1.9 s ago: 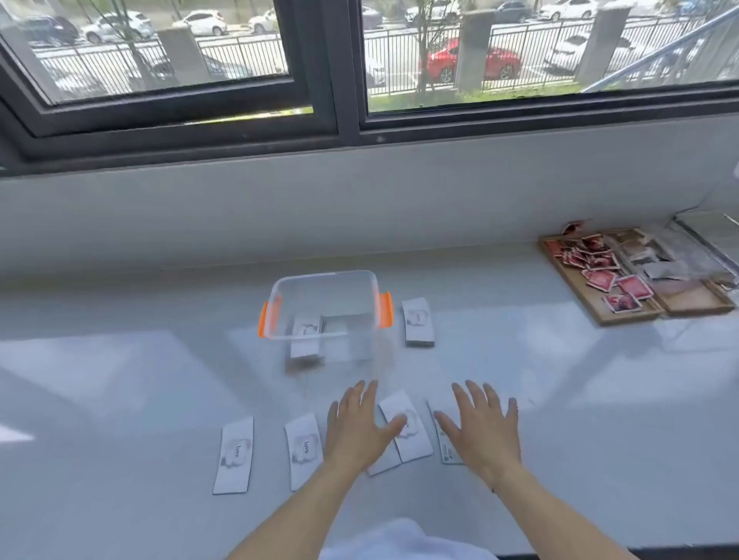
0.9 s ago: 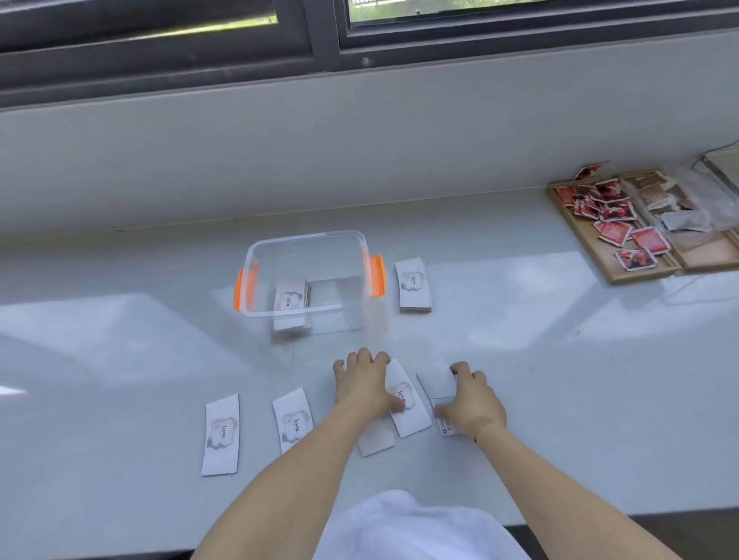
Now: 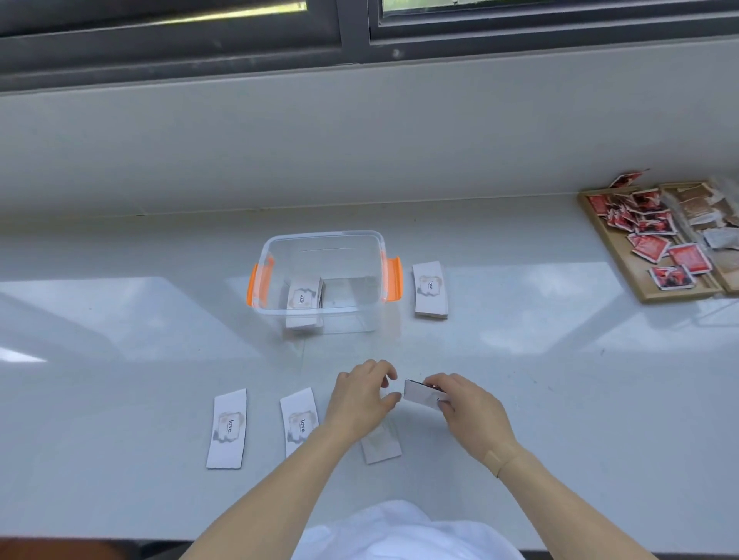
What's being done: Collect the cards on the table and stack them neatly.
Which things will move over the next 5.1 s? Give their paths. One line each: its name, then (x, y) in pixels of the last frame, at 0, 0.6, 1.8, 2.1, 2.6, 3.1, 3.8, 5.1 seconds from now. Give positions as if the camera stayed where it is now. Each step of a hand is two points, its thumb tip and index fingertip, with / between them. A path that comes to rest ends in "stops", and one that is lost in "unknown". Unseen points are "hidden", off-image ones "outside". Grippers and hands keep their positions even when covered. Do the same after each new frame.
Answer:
white printed card: (300, 423) (300, 423) (300, 423) (300, 423) (300, 423) (303, 431) (377, 377) hidden
white printed card: (380, 440) (380, 440) (415, 394) hidden hidden hidden hidden hidden
left hand: (394, 390)/(390, 379) (360, 415)/(382, 384) (389, 393)/(405, 387) (413, 414)/(426, 393) (348, 418)/(371, 382) (294, 432)/(317, 404) (353, 374)/(361, 370) (327, 412)/(353, 381)
right hand: (449, 400)/(425, 382) (450, 417)/(438, 407) (425, 422)/(429, 371) (429, 421)/(433, 390) (429, 416)/(433, 394) (422, 425)/(430, 390) (416, 424)/(425, 365) (433, 426)/(431, 386)

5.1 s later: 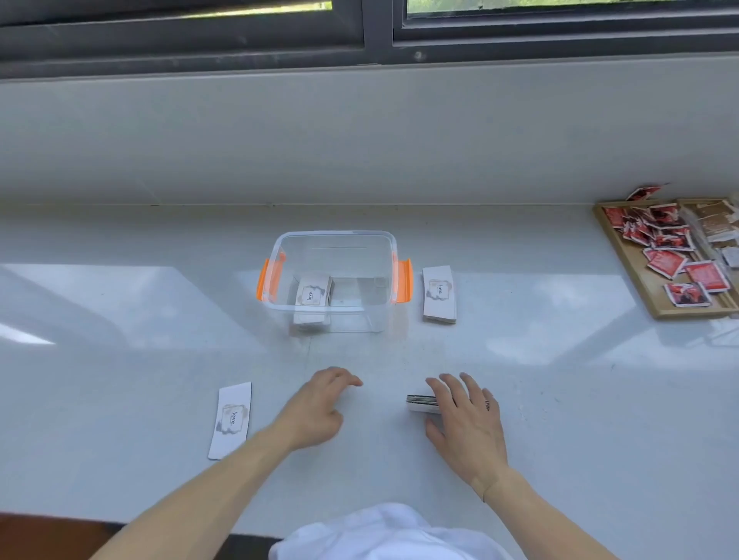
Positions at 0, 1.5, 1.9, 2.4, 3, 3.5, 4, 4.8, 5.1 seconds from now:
white printed card: (231, 420) (338, 388) (418, 395) hidden hidden hidden hidden hidden hidden
bunch of white printed cards: (426, 404) (426, 405) (426, 402) (433, 404) (440, 406) (429, 408) (424, 423) (431, 413) (449, 424)
left hand: (330, 411)/(357, 381) (314, 379)/(325, 377) (388, 393)/(410, 384) (415, 409)/(435, 392) (416, 406)/(418, 393) (408, 415)/(411, 402) (398, 427)/(405, 414) (417, 418)/(423, 374) (440, 458)/(445, 394)
right hand: (436, 431)/(436, 391) (433, 431)/(434, 382) (432, 428)/(440, 371) (432, 430)/(441, 390) (451, 414)/(453, 402) (440, 424)/(441, 412) (436, 441)/(437, 428) (426, 426)/(431, 412) (428, 427)/(431, 415)

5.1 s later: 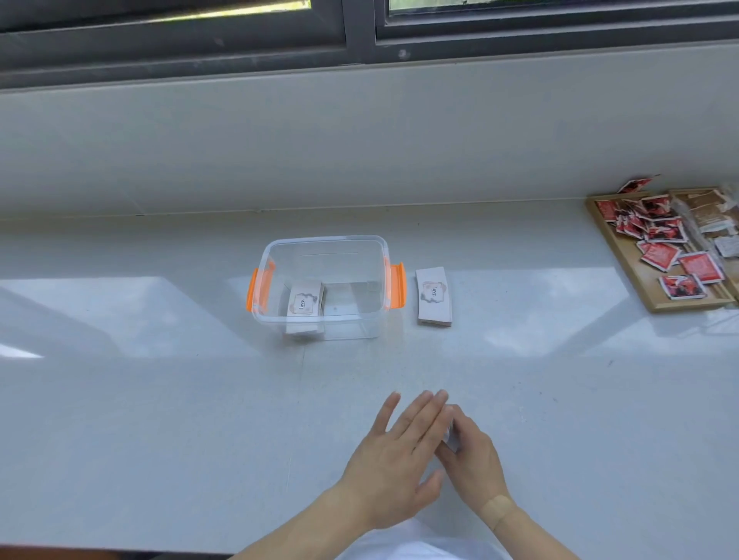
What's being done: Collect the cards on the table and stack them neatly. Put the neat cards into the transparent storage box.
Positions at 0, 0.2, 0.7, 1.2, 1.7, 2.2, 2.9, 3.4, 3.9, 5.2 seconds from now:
bunch of white printed cards: (448, 432) (446, 425) (435, 402) (440, 346) (431, 289) (431, 292) (428, 375) (391, 420) (380, 421) (396, 424)
left hand: (440, 468)/(443, 403) (440, 462)/(443, 396) (429, 408)/(418, 356) (426, 347)/(426, 334) (433, 296)/(425, 288) (432, 300)/(426, 296) (413, 407)/(410, 400) (382, 452)/(381, 392) (377, 437)/(365, 383) (392, 442)/(397, 395)
right hand: (427, 435)/(429, 424) (426, 435)/(430, 425) (433, 417)/(438, 397) (445, 343)/(452, 318) (435, 292)/(441, 276) (436, 301)/(461, 291) (433, 397)/(442, 369) (406, 425)/(388, 401) (403, 447)/(397, 422) (403, 442)/(395, 413)

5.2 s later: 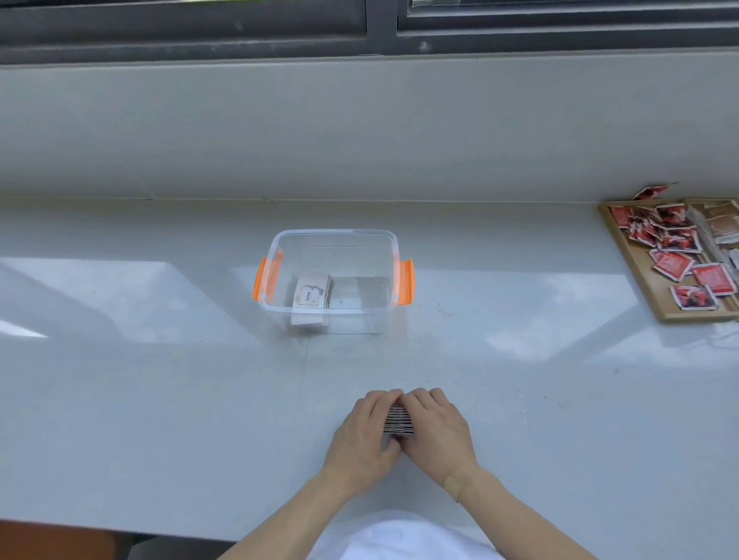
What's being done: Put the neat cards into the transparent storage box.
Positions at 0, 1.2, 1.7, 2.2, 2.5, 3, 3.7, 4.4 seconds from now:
left hand: (393, 438)/(401, 391) (384, 436)/(384, 399) (391, 426)/(407, 388) (397, 437)/(391, 381) (400, 438)/(364, 373) (406, 449)/(398, 387) (375, 378)/(392, 366) (372, 380)/(390, 384)
right hand: (404, 439)/(397, 409) (404, 426)/(400, 407) (387, 430)/(392, 409) (374, 435)/(382, 403) (370, 429)/(386, 406) (378, 423)/(385, 404) (369, 429)/(383, 407) (366, 436)/(381, 406)

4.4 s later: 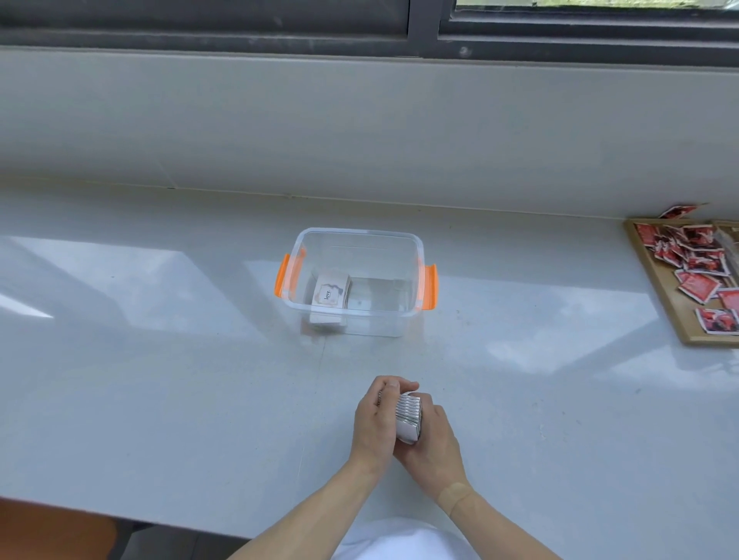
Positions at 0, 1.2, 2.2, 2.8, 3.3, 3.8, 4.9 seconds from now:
bunch of white printed cards: (408, 418) (367, 423) (352, 256) (381, 290) (388, 298) (390, 302) (383, 296)
left hand: (393, 385)/(411, 390) (336, 425)/(350, 402) (346, 252)/(343, 252) (379, 286)/(376, 292) (384, 294)/(384, 298) (389, 293)/(373, 304) (368, 276)/(363, 281)
right hand: (384, 441)/(400, 411) (374, 439)/(373, 412) (400, 249)/(412, 237) (392, 253)/(402, 230) (393, 254)/(403, 229) (394, 254)/(405, 229) (392, 267)/(398, 251)

